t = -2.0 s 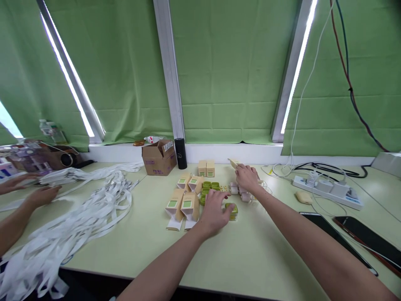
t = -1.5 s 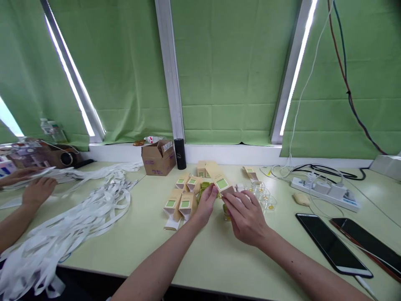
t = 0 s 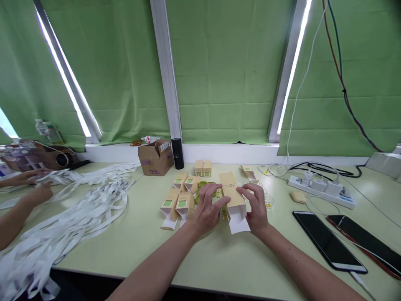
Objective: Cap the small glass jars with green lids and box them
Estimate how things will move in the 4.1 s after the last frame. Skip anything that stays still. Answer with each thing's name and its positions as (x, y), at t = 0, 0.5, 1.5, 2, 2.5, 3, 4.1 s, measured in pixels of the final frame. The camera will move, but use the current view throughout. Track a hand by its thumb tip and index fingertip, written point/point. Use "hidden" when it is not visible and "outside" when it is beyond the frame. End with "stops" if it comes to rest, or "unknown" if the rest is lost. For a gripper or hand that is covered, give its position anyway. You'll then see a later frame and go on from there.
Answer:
small tan carton with green label: (233, 199) (233, 193) (228, 189) (226, 188) (227, 188) (229, 186) (225, 184)
left hand: (219, 202)/(230, 200) (221, 201)/(220, 183) (223, 198)/(222, 183) (224, 194)/(221, 184) (225, 196)/(224, 186) (226, 207)/(225, 181) (223, 196)/(218, 183)
right hand: (241, 200)/(239, 188) (238, 203)/(240, 187) (240, 197)/(233, 186) (234, 199)/(230, 187) (233, 195)/(231, 187) (234, 194)/(234, 185) (231, 201)/(228, 189)

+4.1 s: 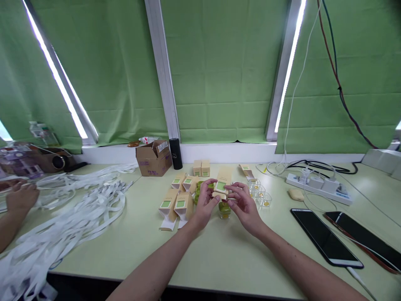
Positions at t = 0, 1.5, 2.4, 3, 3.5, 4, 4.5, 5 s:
small tan carton with green label: (222, 183) (224, 183) (221, 176) (206, 185) (217, 198) (217, 198) (223, 205) (224, 207)
small glass jar with green lid: (224, 210) (224, 210) (224, 210) (225, 209) (231, 204) (235, 192) (233, 187) (231, 190)
left hand: (221, 196)/(216, 182) (222, 195)/(219, 186) (217, 192)/(216, 179) (211, 189)/(203, 182) (216, 203)/(212, 189) (212, 191)/(212, 190) (220, 196)/(220, 186) (218, 198)/(222, 186)
right hand: (229, 200)/(226, 188) (231, 198)/(227, 188) (225, 207)/(221, 188) (228, 214)/(222, 199) (235, 210)/(230, 197) (237, 196)/(237, 189) (237, 193)/(240, 182) (235, 195)/(236, 184)

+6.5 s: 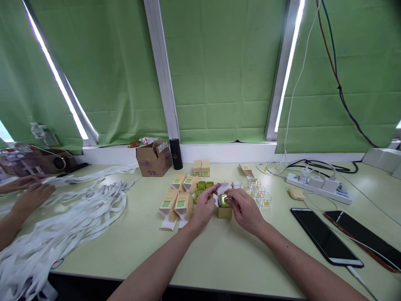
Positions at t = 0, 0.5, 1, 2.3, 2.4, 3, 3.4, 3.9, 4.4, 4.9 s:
left hand: (213, 200)/(220, 185) (215, 201)/(221, 187) (216, 200)/(222, 186) (222, 200)/(217, 189) (222, 201)/(217, 189) (222, 200)/(221, 196) (219, 202)/(220, 199) (218, 196)/(221, 197) (220, 203)/(222, 205) (218, 204)/(221, 206)
right hand: (231, 199)/(225, 201) (229, 199)/(226, 203) (230, 198)/(225, 203) (233, 194)/(233, 200) (232, 195)/(232, 201) (230, 199)/(231, 206) (234, 198)/(234, 197) (232, 201)/(232, 199) (233, 205)/(232, 205) (233, 205)/(232, 205)

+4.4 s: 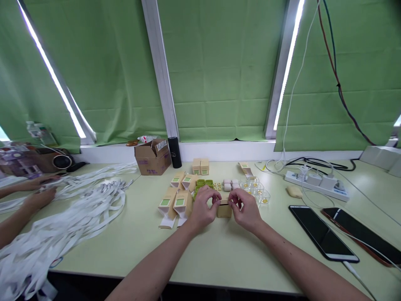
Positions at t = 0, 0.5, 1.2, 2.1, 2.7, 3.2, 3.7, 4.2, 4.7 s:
small tan carton with green label: (224, 208) (224, 208) (224, 206) (224, 203) (225, 202) (225, 201) (227, 200) (224, 176) (215, 169)
left hand: (219, 201)/(221, 203) (217, 202)/(219, 204) (219, 199)/(219, 206) (213, 192)/(215, 196) (213, 195)/(214, 203) (213, 193)/(215, 193) (224, 207)/(227, 191) (218, 180)/(224, 170) (217, 171)/(214, 166)
right hand: (232, 203)/(231, 202) (232, 203)/(231, 203) (232, 201)/(232, 205) (236, 200)/(230, 190) (238, 199)/(232, 189) (238, 207)/(234, 204) (238, 207)/(234, 203) stops

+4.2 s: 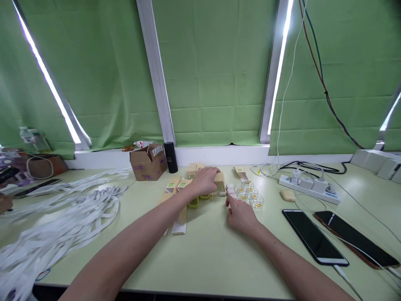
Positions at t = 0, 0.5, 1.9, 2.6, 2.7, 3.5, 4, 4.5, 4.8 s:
small tan carton with green label: (219, 181) (211, 174) (208, 169) stops
green square lid: hidden hidden hidden hidden hidden (195, 204) (195, 204) (216, 202) (220, 197)
left hand: (214, 186)/(219, 176) (213, 176)/(210, 171) (220, 178)/(216, 171) (221, 174)/(215, 164) (217, 172)/(215, 163) (191, 204)/(191, 203) (188, 206)/(189, 211) (205, 207)/(210, 213) (209, 204)/(216, 199)
right hand: (233, 213)/(228, 207) (232, 214)/(227, 206) (232, 214)/(226, 206) (232, 215)/(226, 206) (232, 214)/(226, 205) (227, 213)/(225, 211) (228, 213)/(225, 212) (220, 209)/(218, 195) (224, 202)/(222, 191)

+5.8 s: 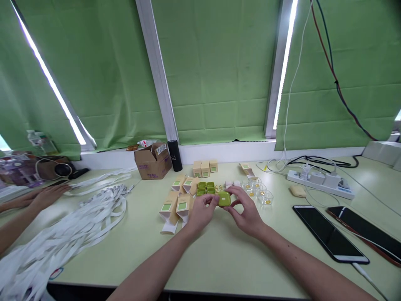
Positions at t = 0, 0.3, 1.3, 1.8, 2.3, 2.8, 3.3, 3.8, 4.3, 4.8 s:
green square lid: (224, 199) (225, 197) (211, 189) (212, 189) (215, 192) (220, 196) (222, 200) (224, 202) stops
small gold insert piece: hidden hidden hidden (221, 202) (226, 194) (229, 194) (229, 199) (227, 202) hidden hidden
left hand: (220, 195)/(221, 206) (216, 199)/(217, 192) (215, 198)/(208, 184) (215, 198)/(209, 184) (216, 200)/(213, 187) (220, 205)/(218, 190) (222, 208)/(222, 194) (225, 211)/(225, 196) stops
right hand: (227, 206)/(225, 192) (227, 202)/(225, 190) (225, 210)/(219, 204) (227, 208)/(220, 207) (228, 199)/(225, 196) (231, 195)/(230, 193) (231, 200)/(229, 199) (232, 202)/(226, 201) (232, 202)/(227, 205) (230, 203)/(226, 206)

